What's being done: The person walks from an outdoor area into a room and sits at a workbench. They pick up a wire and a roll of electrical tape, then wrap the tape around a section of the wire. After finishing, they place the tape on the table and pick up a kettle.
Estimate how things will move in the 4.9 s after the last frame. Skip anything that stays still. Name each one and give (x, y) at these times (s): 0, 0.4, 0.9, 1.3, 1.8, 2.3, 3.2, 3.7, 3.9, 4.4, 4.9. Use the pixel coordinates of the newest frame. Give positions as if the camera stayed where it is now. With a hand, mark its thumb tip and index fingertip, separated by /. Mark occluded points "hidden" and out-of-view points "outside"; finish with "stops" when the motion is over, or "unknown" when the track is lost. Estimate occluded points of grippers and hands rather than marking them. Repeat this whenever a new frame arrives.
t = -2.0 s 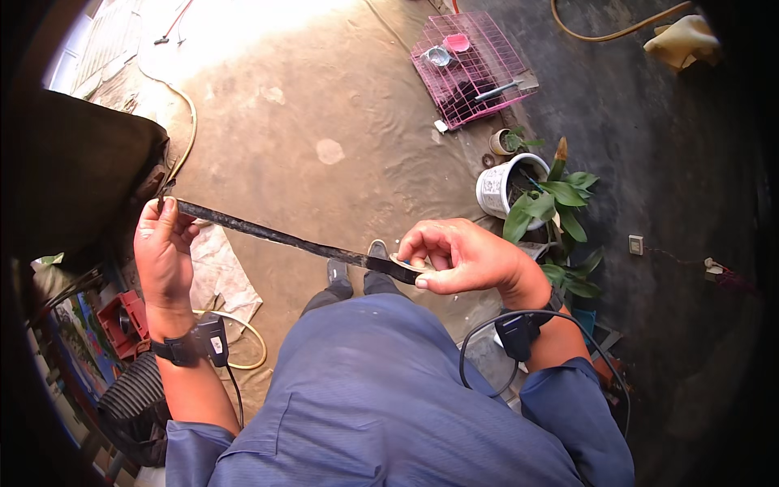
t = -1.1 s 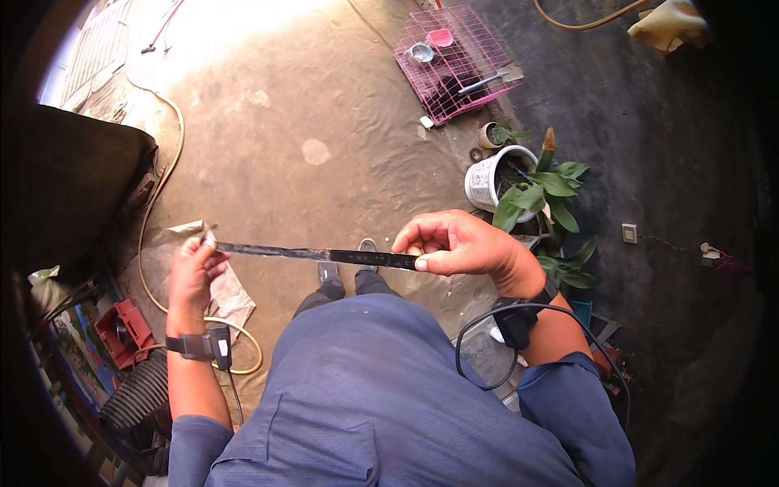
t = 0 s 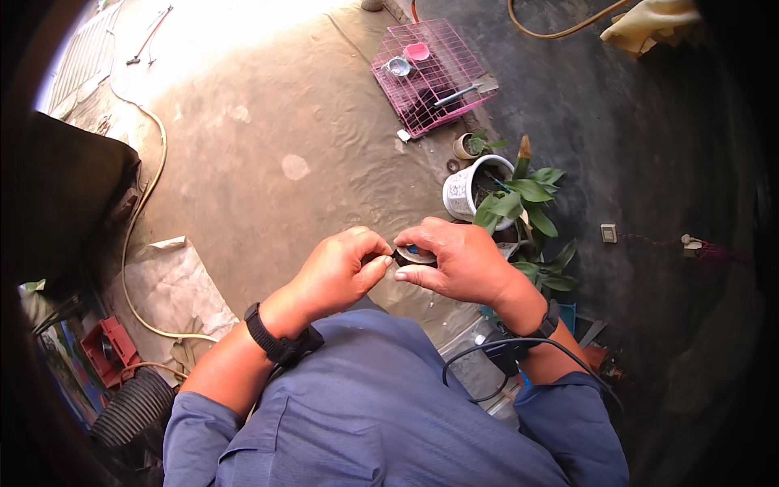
roll of black electrical tape: (415, 256) (404, 268) (405, 281) (406, 279) (394, 276) (401, 268) (293, 86) (182, 25) (147, 12) outside hidden
strip of black tape: hidden hidden hidden hidden hidden (240, 267) (156, 264) (95, 229) hidden hidden hidden
left hand: (387, 262)/(385, 254) (383, 279)/(381, 274) (378, 284)/(374, 282) (376, 280)/(370, 285) (363, 271)/(360, 277) (235, 244)/(234, 236) (145, 268)/(137, 257) (82, 225)/(74, 220) (61, 217)/(59, 216) (55, 265)/(53, 269) (99, 140)/(103, 144)
right hand: (402, 276)/(401, 244) (397, 284)/(384, 258) (389, 290)/(388, 285) (387, 283)/(388, 280) (374, 279)/(378, 276) (384, 271)/(386, 271) (283, 94)/(283, 89) (176, 34)/(178, 31) (141, 23)/(142, 18) outside unknown

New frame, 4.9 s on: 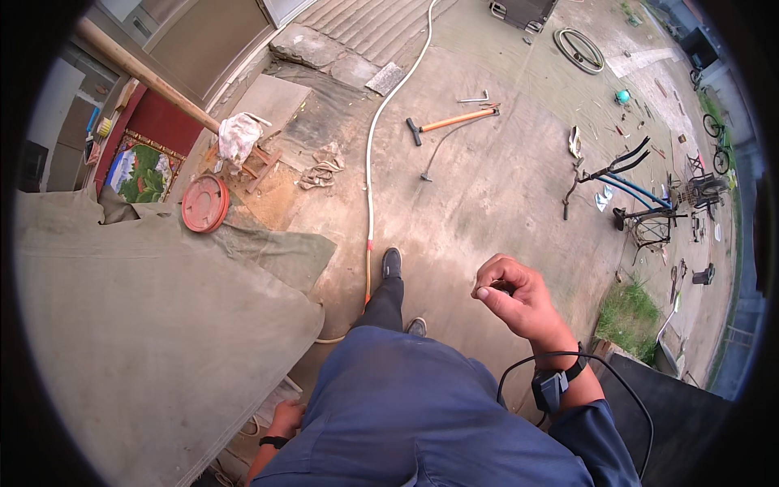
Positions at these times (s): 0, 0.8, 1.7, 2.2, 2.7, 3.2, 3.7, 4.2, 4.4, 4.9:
roll of black electrical tape: (495, 289) (472, 37) outside outside outside outside outside outside outside outside
left hand: (300, 401)/(301, 399) (312, 177)/(306, 180) (362, 17)/(355, 22) outside outside outside outside outside outside outside
right hand: (480, 293)/(483, 290) (465, 38)/(468, 37) outside outside outside outside outside outside outside outside

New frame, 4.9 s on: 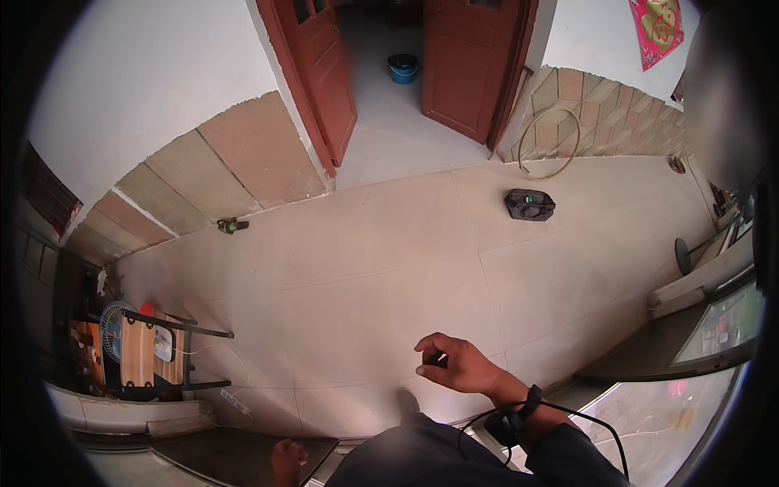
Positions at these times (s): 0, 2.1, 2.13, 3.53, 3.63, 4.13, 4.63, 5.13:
roll of black electrical tape: (435, 358) outside outside outside outside outside outside (545, 5)
left hand: (293, 444)/(290, 440) (334, 72)/(334, 76) (333, 73)/(332, 76) (368, 29)/(370, 30) (377, 25)/(378, 26) (450, 3)/(451, 5) outside (544, 6)/(548, 10)
right hand: (419, 371)/(420, 351) outside outside outside outside outside outside (544, 2)/(549, 4)

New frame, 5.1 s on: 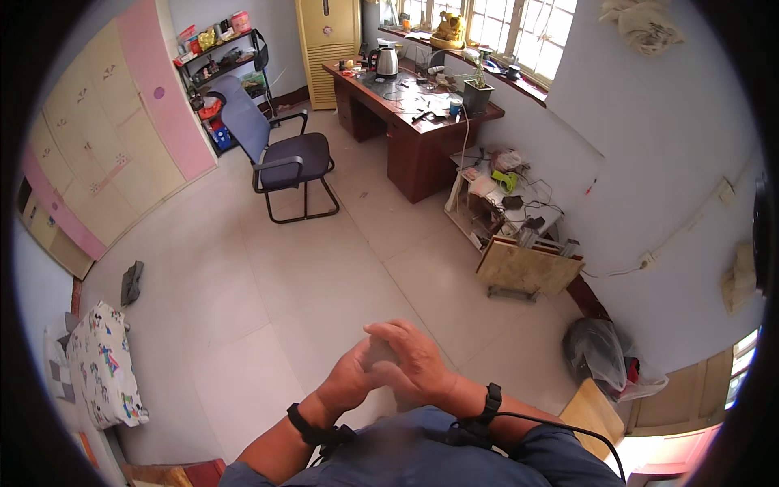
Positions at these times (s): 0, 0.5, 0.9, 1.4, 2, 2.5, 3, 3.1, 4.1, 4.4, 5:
roll of black electrical tape: (377, 357) (330, 161) (326, 119) (338, 94) (325, 112) (303, 123) (303, 119) (306, 117) hidden hidden (320, 110)
blue mesh office chair: (282, 156) (282, 156) (282, 156) (282, 156) (282, 156) (287, 130) (296, 128) (301, 124) (332, 152) (331, 143) (331, 143)
left hand: (396, 367)/(399, 338) (328, 167)/(333, 167) (325, 116)/(329, 117) (338, 91)/(339, 93) (326, 110)/(325, 114) (304, 121)/(297, 122) (308, 117)/(299, 124) (311, 114)/(303, 121) (310, 116)/(302, 122) (317, 112)/(311, 117) (323, 111)/(325, 111)
right hand: (371, 366)/(368, 327) (337, 150)/(337, 136) (372, 106)/(376, 97) (386, 88)/(390, 87) (351, 156)/(351, 168) (286, 184)/(284, 205) (289, 186)/(282, 206) (290, 184)/(282, 203) (318, 169)/(322, 184) (340, 165)/(345, 180) (359, 105)/(365, 104)

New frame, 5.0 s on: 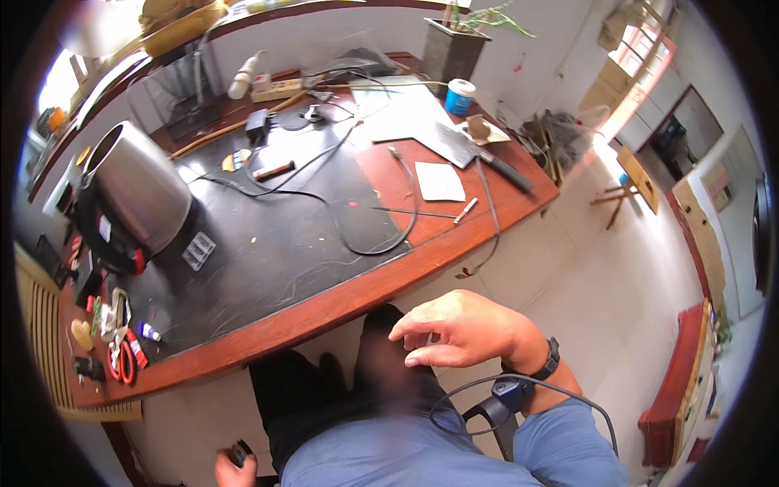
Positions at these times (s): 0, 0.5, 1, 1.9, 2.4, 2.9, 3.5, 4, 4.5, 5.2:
roll of black electrical tape: (239, 454) (243, 322) (251, 298) (224, 297) (231, 295) (244, 296) (244, 296) hidden hidden hidden
black cable with white and red plugs: (494, 246) (494, 246) (494, 246) (494, 246) (474, 282) (332, 254) (236, 235) (227, 215) (224, 204) (223, 202)
left hand: (245, 448)/(236, 440) (256, 346)/(217, 300) (254, 319)/(226, 280) (231, 315)/(209, 274) (236, 311)/(211, 272) (269, 310)/(250, 283) (272, 265)/(262, 251) (274, 271)/(265, 257) (275, 273)/(265, 259) (279, 277)/(268, 265)
right hand: (416, 356)/(402, 333) (401, 225)/(404, 204) (381, 217)/(382, 197) (489, 294)/(492, 273) (458, 296)/(452, 297) (360, 243)/(349, 247) (311, 251)/(307, 254) (292, 265)/(283, 246) (295, 269)/(285, 250) (294, 272)/(285, 258)

